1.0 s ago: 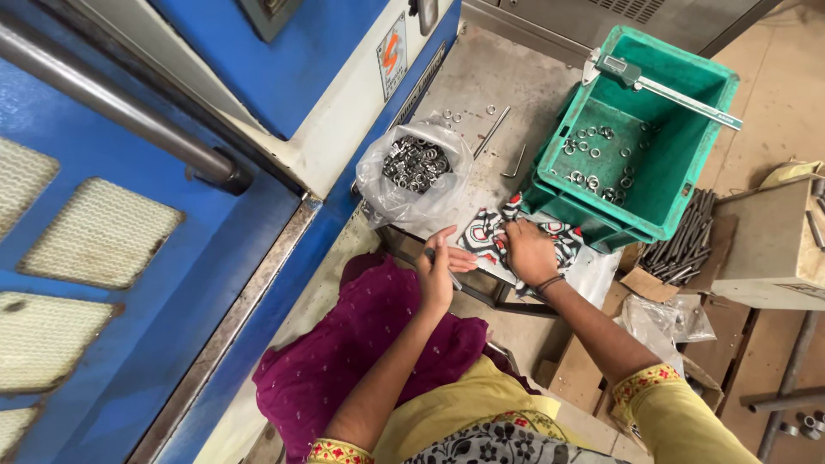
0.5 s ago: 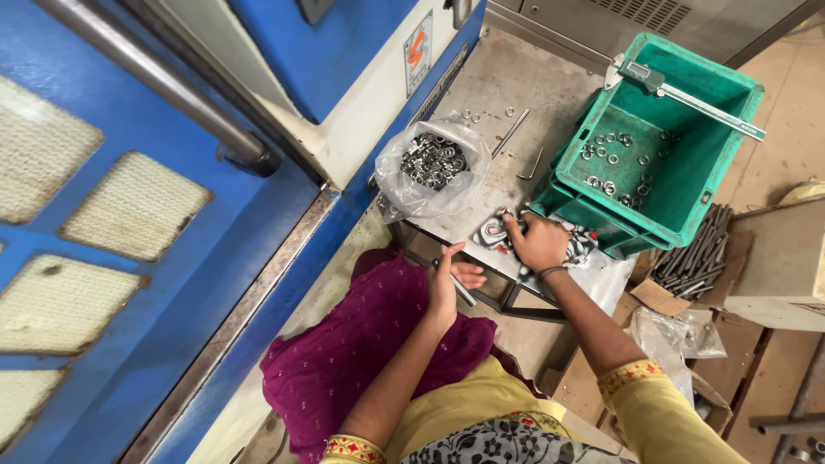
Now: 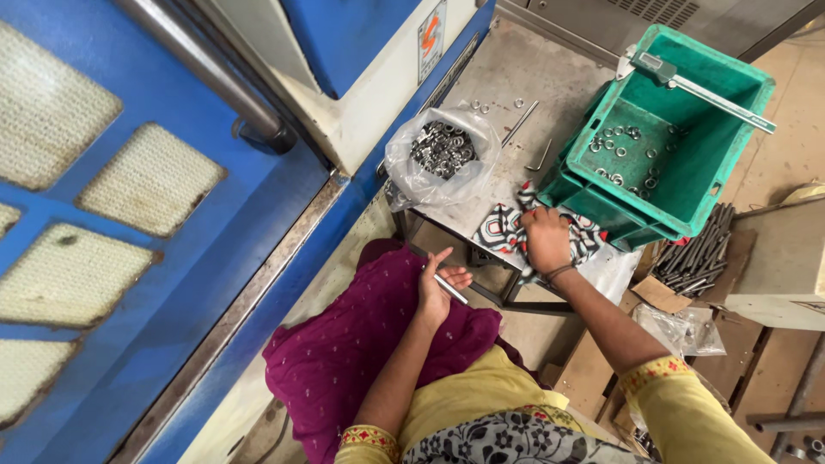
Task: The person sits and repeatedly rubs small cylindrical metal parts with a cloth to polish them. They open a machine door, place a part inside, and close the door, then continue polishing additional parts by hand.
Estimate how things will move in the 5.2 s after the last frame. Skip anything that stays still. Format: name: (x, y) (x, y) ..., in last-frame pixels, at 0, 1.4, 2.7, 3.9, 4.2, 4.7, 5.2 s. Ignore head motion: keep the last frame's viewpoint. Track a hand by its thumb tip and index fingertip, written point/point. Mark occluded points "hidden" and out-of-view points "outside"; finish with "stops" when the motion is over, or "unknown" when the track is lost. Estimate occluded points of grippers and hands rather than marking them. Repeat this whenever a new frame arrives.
short steel rod: (449, 287) (388, 313) (379, 328) (364, 346) (352, 350) (337, 340) (335, 334)
black, white and red patterned cloth: (534, 236) (517, 229) (520, 235) stops
left hand: (428, 256)/(451, 250) (358, 285)/(377, 268) (352, 296)/(373, 280) (364, 307)/(378, 300) (350, 310)/(361, 314) (308, 293)/(317, 321) (307, 287)/(314, 315)
right hand: (532, 233)/(527, 227) (530, 218)/(539, 202) (549, 193)/(550, 194) (409, 256)/(405, 272) (400, 260)/(398, 275) (393, 248)/(394, 263) (398, 246)/(399, 260)

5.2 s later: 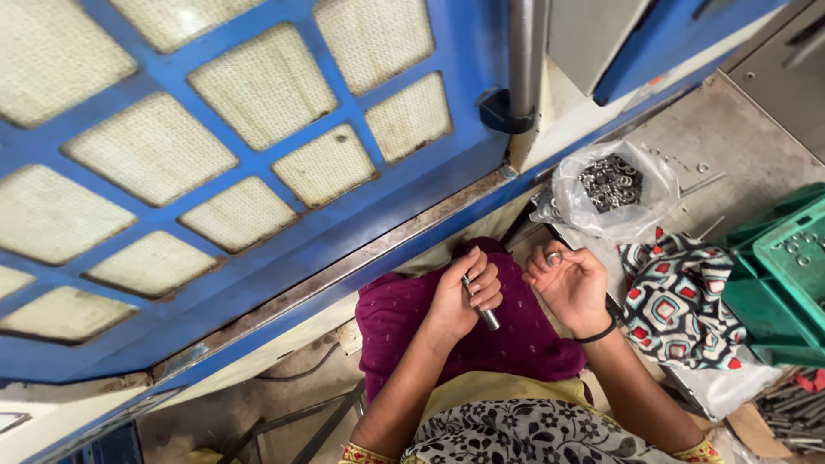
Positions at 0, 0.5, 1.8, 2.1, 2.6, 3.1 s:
short steel rod: (480, 303) (464, 293) (428, 309) (426, 310) (426, 314) (423, 334)
small metal ring: (553, 259) (524, 243) (489, 263) (503, 261) hidden hidden
left hand: (473, 251)/(469, 278) (451, 241)/(451, 270) (405, 259)/(406, 290) (404, 261)/(406, 292) (408, 267)/(410, 297) (444, 298)/(443, 313)
right hand: (569, 253)/(562, 266) (539, 235)/(534, 249) (502, 252)/(498, 264) (515, 253)/(510, 264) (521, 261)/(525, 264) (499, 297)/(514, 289)

